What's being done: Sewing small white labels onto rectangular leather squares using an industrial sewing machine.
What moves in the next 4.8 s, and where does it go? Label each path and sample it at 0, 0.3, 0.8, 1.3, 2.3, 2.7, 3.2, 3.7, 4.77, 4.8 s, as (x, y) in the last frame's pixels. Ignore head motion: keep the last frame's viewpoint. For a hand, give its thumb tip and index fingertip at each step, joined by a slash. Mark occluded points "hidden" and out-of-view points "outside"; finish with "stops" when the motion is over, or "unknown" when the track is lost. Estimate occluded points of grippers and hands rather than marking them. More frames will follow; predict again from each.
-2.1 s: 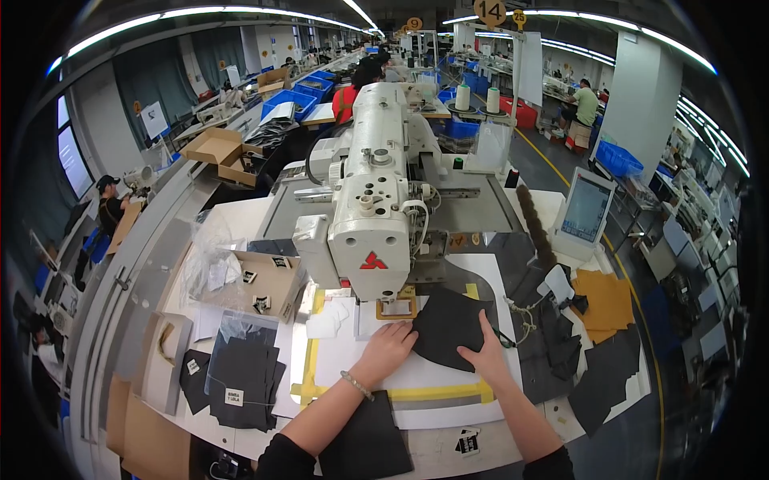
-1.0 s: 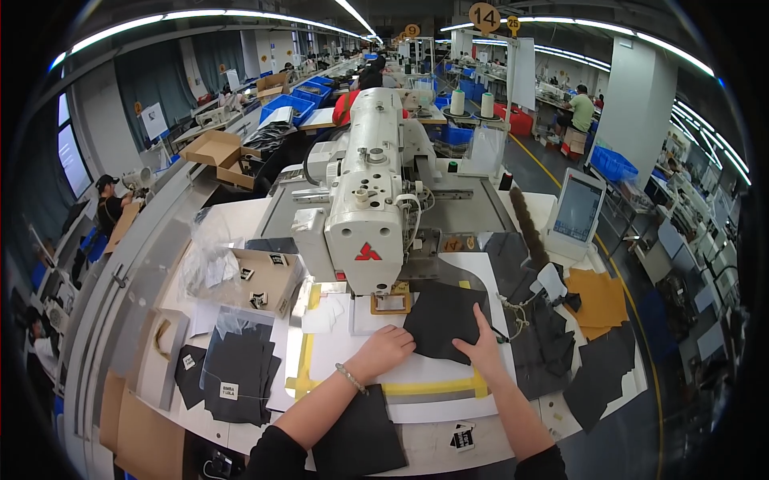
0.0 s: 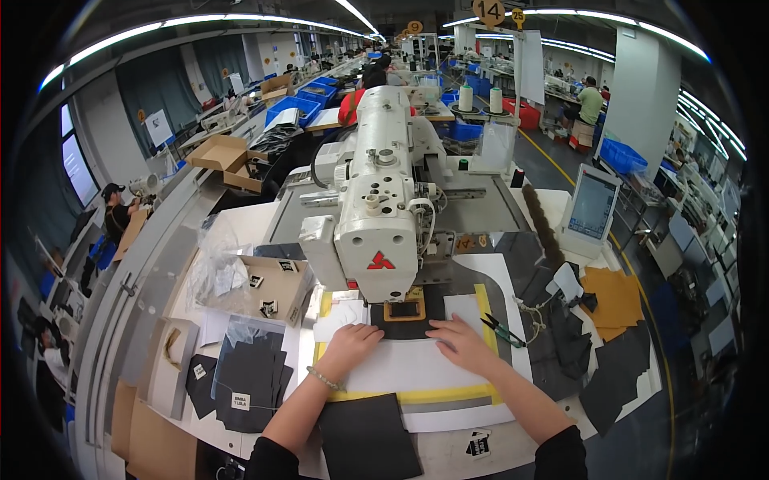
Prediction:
left hand: (372, 342)/(380, 332) (369, 341)/(377, 334) (366, 338)/(373, 332) (360, 341)/(372, 335) (358, 339)/(366, 342) (359, 340)/(371, 332) (364, 341)/(373, 336) (364, 341)/(374, 335) (356, 337)/(367, 332) (356, 338)/(368, 333)
right hand: (440, 346)/(430, 336) (440, 345)/(432, 337) (449, 341)/(438, 330) (452, 341)/(444, 335) (452, 342)/(445, 337) (456, 337)/(448, 328) (450, 334)/(443, 329) (445, 331)/(439, 318) (481, 454)/(483, 435) (480, 457)/(482, 438)

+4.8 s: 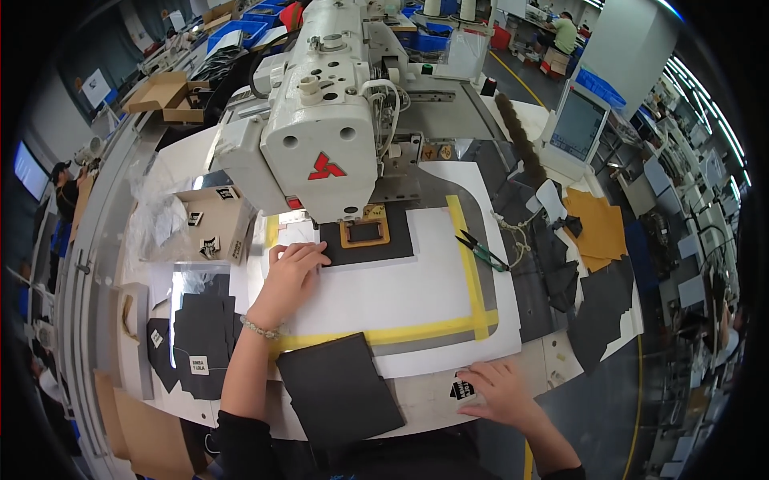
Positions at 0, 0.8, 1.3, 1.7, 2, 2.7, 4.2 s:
white printed label: (465, 388) (386, 304) (398, 267) (363, 233) (367, 234) (363, 230) hidden
white printed label: hidden (376, 309) (347, 325) stops
left hand: (310, 270)/(323, 262) (379, 308)/(386, 287) (370, 296)/(365, 292) (360, 267)/(360, 254) (363, 273)/(364, 251) (373, 280)/(367, 244) (380, 250)/(359, 216)
right hand: (464, 399)/(465, 378) (393, 303)/(386, 303) (403, 261)/(399, 253) (370, 229)/(374, 223) (372, 229)/(376, 224) (373, 234)/(376, 229) (406, 239)/(391, 225)

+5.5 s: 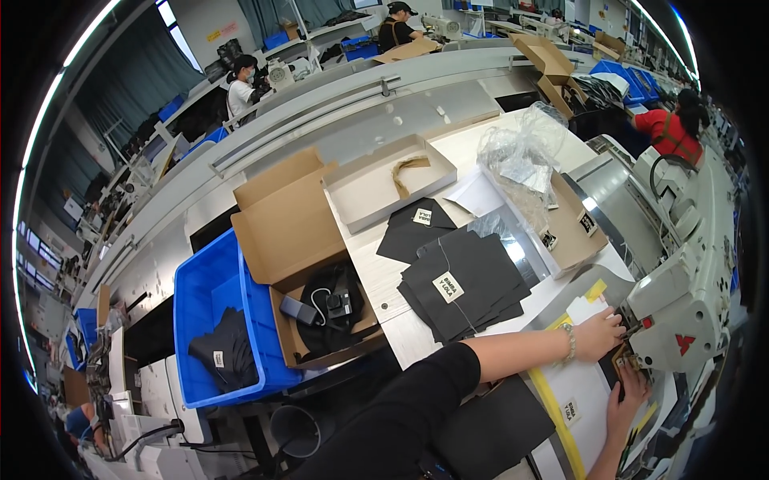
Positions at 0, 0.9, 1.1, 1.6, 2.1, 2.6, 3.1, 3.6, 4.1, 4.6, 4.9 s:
left hand: (606, 350)/(612, 343) (607, 342)/(610, 338) (597, 335)/(607, 330) (593, 356)/(607, 349) (590, 357)/(602, 361) (590, 353)/(601, 358) (589, 352)/(600, 359) (592, 339)/(605, 347) (590, 336)/(603, 343) (581, 345)/(586, 338) (580, 352)/(583, 352)
right hand: (619, 387)/(626, 369) (615, 396)/(624, 377) (607, 397)/(612, 381) (608, 400)/(611, 392) (612, 398)/(616, 392) (609, 393)/(613, 388) (603, 393)/(607, 388) (615, 381)/(618, 378) (613, 375)/(615, 376) (605, 392)/(607, 395) (602, 396)/(607, 396)

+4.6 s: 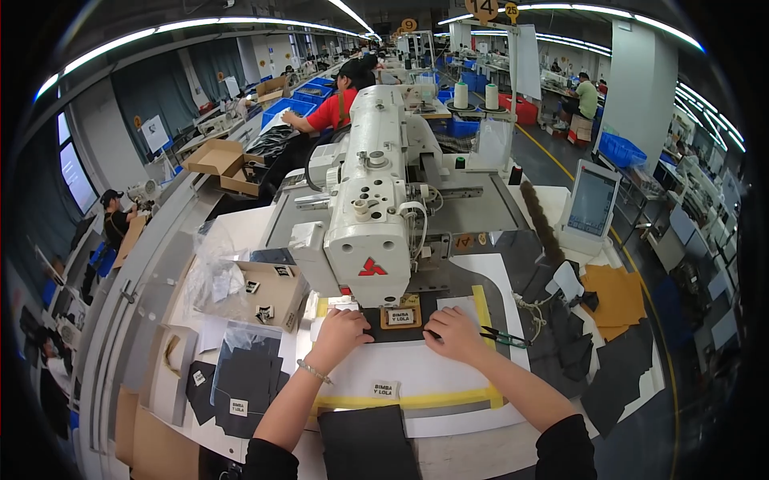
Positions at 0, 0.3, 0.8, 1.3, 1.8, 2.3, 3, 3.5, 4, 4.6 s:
black leather piece: (400, 324) (401, 325) (404, 321) (400, 363) (370, 392) (364, 388) (361, 372) (352, 380) (246, 374) (240, 383)
white printed label: (400, 317) (401, 314) (401, 314) (407, 376) (387, 394) (378, 393) hidden hidden hidden (229, 405)
green-handled thread snips: (502, 338) (502, 338) (502, 338) (502, 338) (500, 337) (418, 345) (413, 344) (459, 328) (482, 321) (504, 314)
left hand: (368, 337)/(367, 328) (373, 340)/(377, 337) (378, 336)/(386, 330) (385, 405)/(402, 392) (392, 434)/(409, 416) (383, 433)/(401, 413) (342, 396)/(349, 381) (342, 368)/(345, 344) (211, 391)/(208, 388) (304, 397)/(305, 379)
right hand: (425, 334)/(431, 332) (427, 338)/(431, 333) (426, 336)/(430, 321) (451, 389)/(443, 380) (502, 347)/(508, 339) (433, 348)/(410, 332) (429, 351)/(411, 337) (465, 338)/(459, 320) (482, 329)/(480, 311) (503, 324)/(505, 308)

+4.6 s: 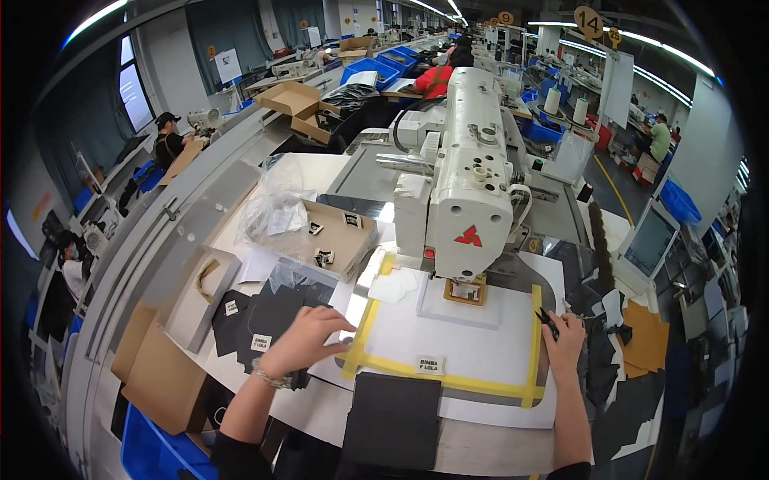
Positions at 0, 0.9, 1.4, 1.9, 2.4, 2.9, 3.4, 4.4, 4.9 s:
thin white backing patch: hidden (392, 281) (385, 286) (458, 309) (467, 319) (465, 315) (467, 312) (461, 295) (461, 294)
left hand: (344, 351)/(351, 333) (381, 293)/(385, 281) (379, 292)/(382, 283) (448, 314)/(448, 310) (445, 344)/(462, 330) (443, 326)/(458, 314) (449, 327)/(464, 318) (445, 327)/(450, 307) (453, 336)/(460, 313)
right hand: (545, 329)/(552, 315) (542, 331)/(545, 318) (525, 324)/(529, 308) (459, 323)/(463, 313) (478, 322)/(476, 320) (474, 324)/(473, 318) (476, 319)/(476, 316) (469, 328)/(475, 311) (468, 327)/(474, 309)

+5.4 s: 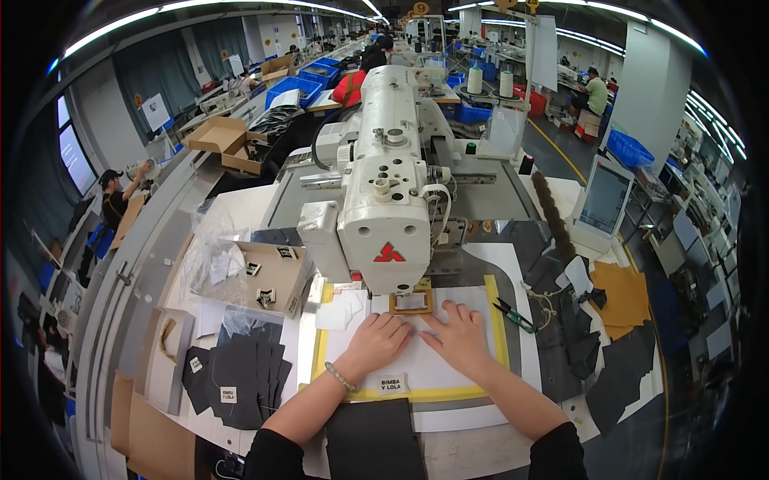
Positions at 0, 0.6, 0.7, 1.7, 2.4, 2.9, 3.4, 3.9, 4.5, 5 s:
black leather piece: (373, 440) (373, 440) (373, 440) (373, 440) (376, 447) (380, 457) (487, 333) (473, 332) (451, 310) (412, 309)
left hand: (407, 342)/(406, 326) (410, 330)/(412, 310) (410, 329)/(412, 310) (394, 342)/(410, 323) (388, 423)/(395, 401) (390, 439)/(403, 430) (453, 373)/(474, 343) (423, 359)/(427, 356) (405, 340)/(414, 331) (380, 333)/(386, 319)
right hand: (425, 336)/(425, 315) (423, 336)/(423, 314) (422, 336)/(423, 314) (433, 411)/(426, 402) (421, 441)/(406, 419) (420, 461)/(397, 456) (491, 358)/(509, 320) (479, 367)/(502, 317) (466, 339)/(486, 291) (446, 317)/(439, 304)

